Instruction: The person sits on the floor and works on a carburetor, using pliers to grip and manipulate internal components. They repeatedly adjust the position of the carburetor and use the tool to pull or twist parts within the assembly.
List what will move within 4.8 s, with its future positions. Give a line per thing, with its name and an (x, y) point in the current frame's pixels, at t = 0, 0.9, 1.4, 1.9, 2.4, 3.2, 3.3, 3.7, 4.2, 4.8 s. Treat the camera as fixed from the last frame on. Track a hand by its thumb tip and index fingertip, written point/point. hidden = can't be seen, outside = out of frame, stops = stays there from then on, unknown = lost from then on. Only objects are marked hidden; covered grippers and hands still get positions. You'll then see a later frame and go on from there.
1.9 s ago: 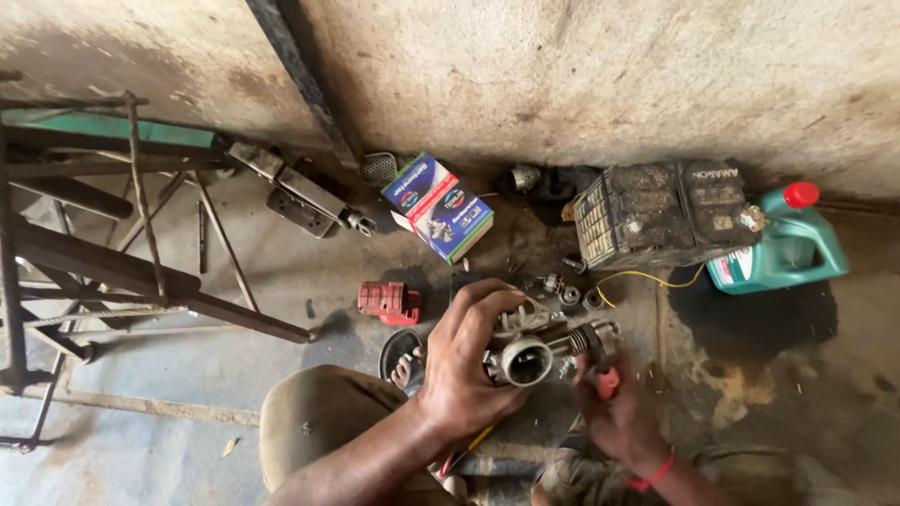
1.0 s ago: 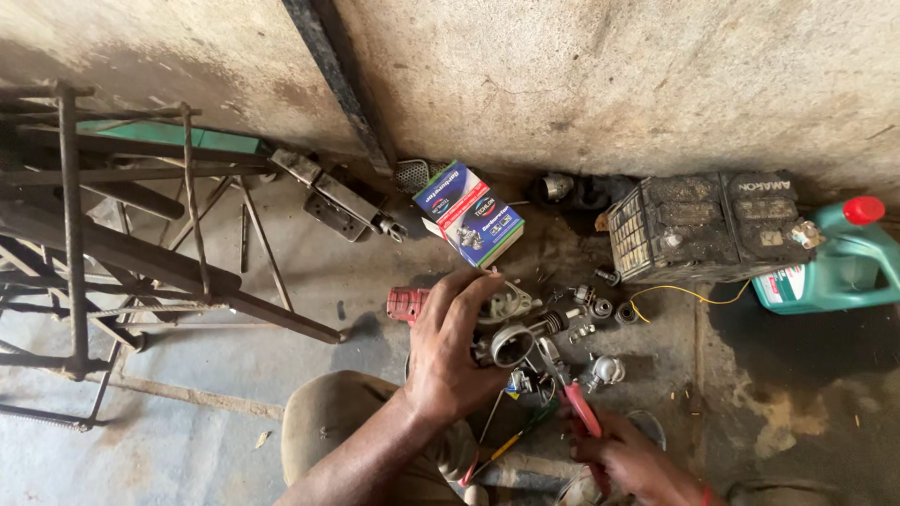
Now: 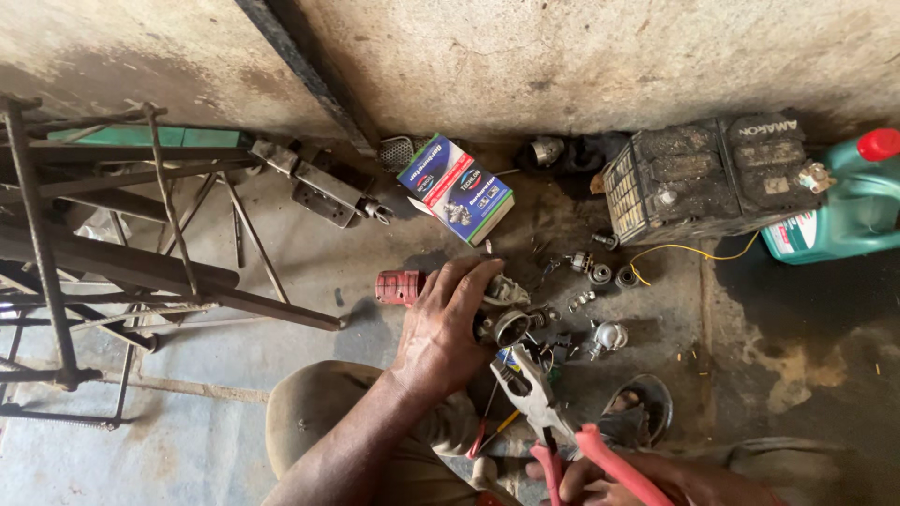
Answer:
metal carburetor body: (506, 312) (522, 327) (527, 343) (528, 324) (524, 317) (423, 282) (430, 279) (455, 286) (470, 289) (487, 310)
red-handled pliers: (560, 433) (591, 408) (589, 418) (599, 402) (582, 417) (590, 395) (582, 410) (579, 402) (586, 390) (596, 387)
left hand: (501, 331)/(495, 258) (512, 355)/(527, 275) (514, 401)/(548, 316) (536, 363)/(528, 289) (531, 345)/(526, 276) (420, 324)/(419, 223) (421, 317)/(428, 223) (446, 302)/(459, 249) (470, 309)/(466, 252) (473, 334)/(469, 260)
right hand: (607, 464)/(531, 451) (756, 440)/(584, 441) (739, 475)/(594, 442) outside/(591, 448) outside/(581, 456) (581, 404)/(569, 385) (585, 418)/(571, 395) (616, 474)/(586, 407) (600, 446)/(586, 388) (596, 432)/(593, 370)

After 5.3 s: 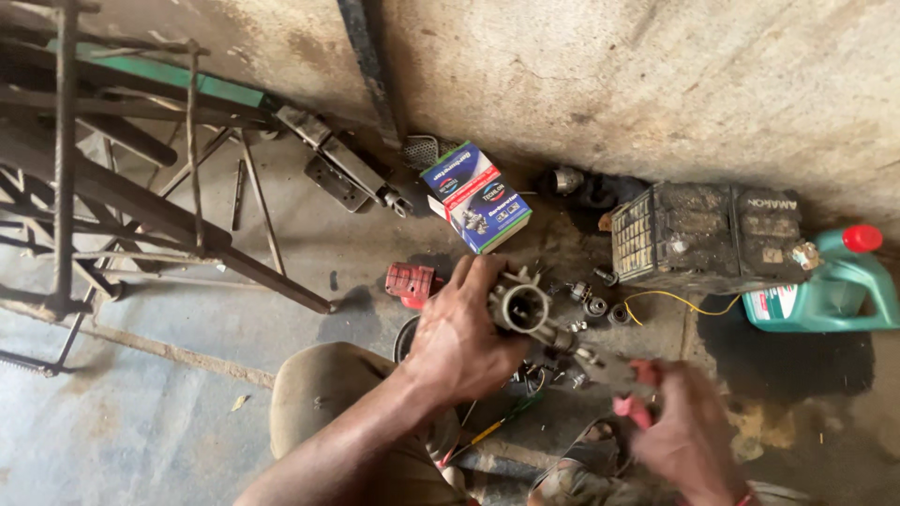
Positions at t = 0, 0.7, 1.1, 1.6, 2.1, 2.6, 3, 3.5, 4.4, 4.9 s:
metal carburetor body: (523, 306) (480, 282) (486, 289) (519, 309) (526, 308) (529, 312) (551, 304) (571, 350) (570, 370) (534, 325)
red-handled pliers: (630, 385) (628, 354) (575, 400) (587, 398) (588, 389) (590, 384) (608, 376) (675, 371) (685, 393) (603, 385)
left hand: (526, 334)/(510, 265) (492, 288)/(453, 261) (496, 297)/(462, 267) (534, 327)/(506, 290) (523, 328)/(506, 285) (537, 329)/(522, 294) (564, 322)/(528, 270) (582, 391)/(595, 365) (572, 410)/(601, 353) (535, 342)/(525, 273)
right hand: (627, 391)/(650, 363) (625, 412)/(613, 377) (592, 480)/(570, 424) (586, 479)/(579, 434) (618, 470)/(583, 393) (569, 458)/(568, 390) (560, 444)/(578, 392) (651, 356)/(676, 339) (655, 361)/(694, 352) (559, 430)/(578, 395)

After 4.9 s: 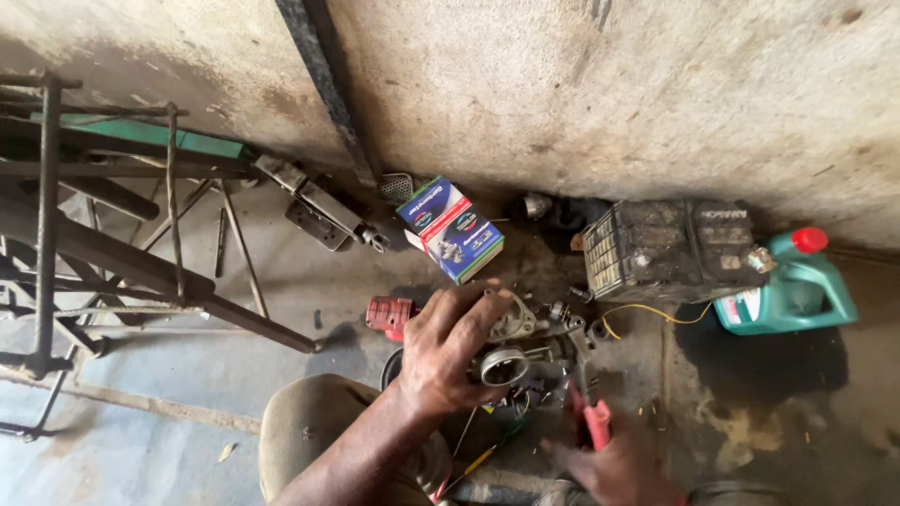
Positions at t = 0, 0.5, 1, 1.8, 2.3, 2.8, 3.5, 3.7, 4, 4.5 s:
metal carburetor body: (512, 344) (536, 364) (507, 353) (513, 353) (509, 339) (558, 399) (478, 326) (453, 332) (450, 329) (462, 332)
red-handled pliers: (586, 396) (640, 391) (615, 381) (630, 375) (553, 398) (674, 397) (535, 379) (530, 386) (537, 392) (548, 399)
left hand: (515, 360)/(499, 296) (539, 399)/(551, 335) (517, 386)/(519, 308) (530, 382)/(533, 321) (503, 345)/(515, 308) (565, 421)/(583, 394) (473, 350)/(465, 287) (451, 347)/(441, 286) (450, 354)/(429, 282) (468, 350)/(448, 288)
right hand: (548, 445)/(564, 409) (630, 368)/(645, 370) (603, 377)/(608, 361) (618, 371)/(633, 334) (539, 467)/(545, 388) (675, 361)/(698, 349) (515, 459)/(513, 391) (553, 460)/(524, 417) (566, 452)/(543, 432) (564, 464)/(558, 400)

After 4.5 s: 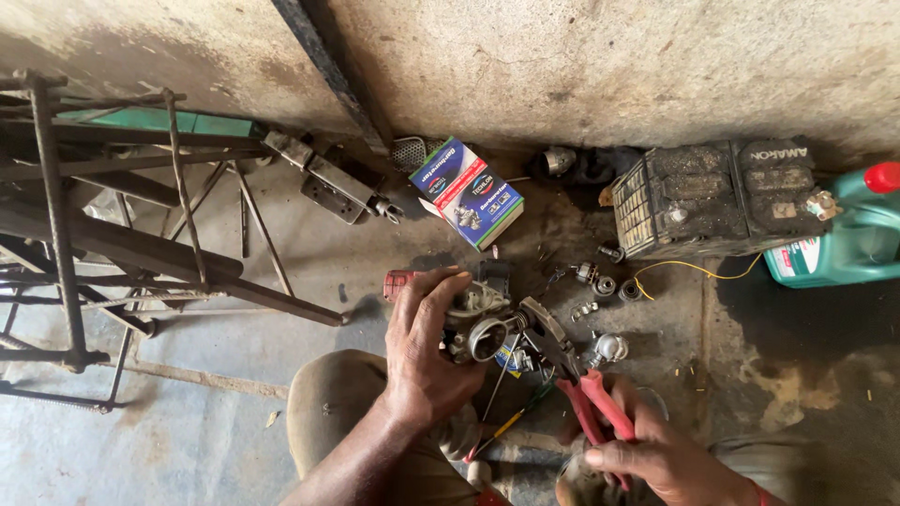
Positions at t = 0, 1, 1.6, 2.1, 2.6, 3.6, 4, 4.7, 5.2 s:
metal carburetor body: (481, 320) (488, 323) (498, 327) (530, 356) (546, 361) (551, 376) (564, 302) (514, 355) (551, 305)
red-handled pliers: (579, 379) (584, 380) (584, 385) (642, 390) (621, 368) (647, 398) (629, 333) (618, 402) (632, 350)
left hand: (489, 337)/(463, 275) (500, 336)/(474, 275) (508, 356)/(478, 274) (556, 391)/(547, 330) (533, 414)/(517, 340) (543, 343)/(568, 336) (572, 365)/(613, 380) (492, 326)/(568, 346) (545, 353)/(559, 294)
right hand: (596, 449)/(591, 380) (581, 470)/(575, 422) (567, 480)/(560, 399) (622, 388)/(637, 365) (588, 433)/(606, 386) (642, 394)/(663, 378) (603, 426)/(609, 362) (627, 416)/(637, 388) (640, 429)/(641, 408)

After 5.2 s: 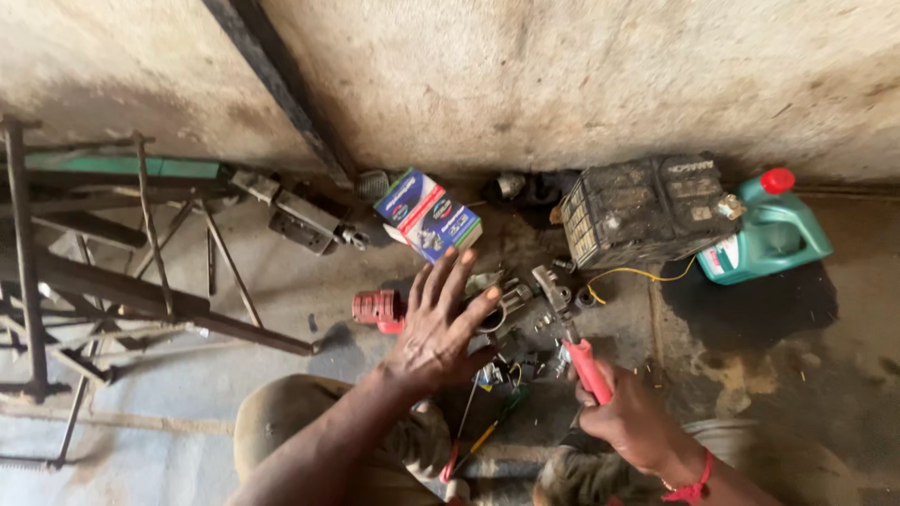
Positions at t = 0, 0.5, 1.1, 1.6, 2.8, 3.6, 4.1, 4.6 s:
metal carburetor body: (495, 304) (499, 332) (478, 307) (473, 295) (452, 334) (547, 350) (590, 342) (608, 318)
red-handled pliers: (574, 342) (591, 352) (585, 335) (579, 351) (597, 316) (628, 300) (687, 263) (782, 261)
left hand: (492, 347)/(492, 287) (507, 390)/(489, 288) (408, 283)/(424, 263) (473, 320)/(472, 255) (473, 356)/(428, 304) (528, 378)/(536, 351) (605, 441)/(546, 306) (641, 335)/(622, 328)
right hand: (587, 413)/(586, 394) (590, 417)/(586, 371) (590, 397)/(599, 369) (581, 412)/(578, 372) (583, 369)/(569, 350) (608, 350)/(593, 335) (653, 297)/(645, 295) (683, 299)/(678, 280)

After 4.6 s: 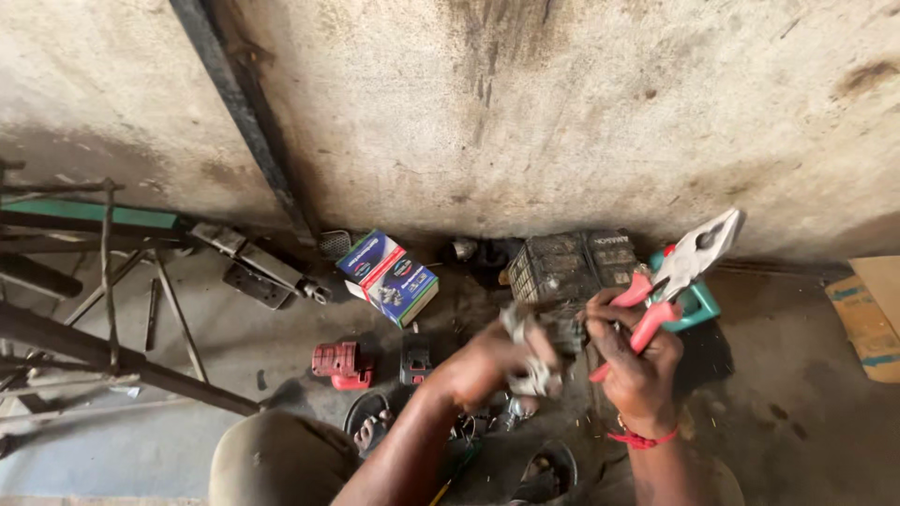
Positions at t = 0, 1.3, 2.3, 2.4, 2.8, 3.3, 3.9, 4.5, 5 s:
metal carburetor body: (541, 347) (563, 377) (535, 360) (534, 360) (530, 349) (465, 307) (478, 328) (467, 333) (475, 338)
red-handled pliers: (655, 292) (696, 333) (658, 378) (658, 372) (634, 344) (618, 329) (692, 342) (600, 325) (610, 342)
left hand: (568, 358)/(555, 360) (564, 480)/(538, 337) (538, 369)/(529, 325) (537, 366)/(525, 319) (536, 344)/(519, 309) (477, 325)/(456, 283) (498, 333)/(468, 306) (494, 332)/(456, 312) (499, 338)/(462, 320)
right hand: (594, 325)/(590, 312) (638, 390)/(634, 370) (597, 400)/(606, 372) (590, 398)/(593, 372) (583, 377)/(585, 345) (582, 364)/(604, 347) (615, 383)/(659, 344) (577, 375)/(589, 345) (578, 396)/(599, 351)

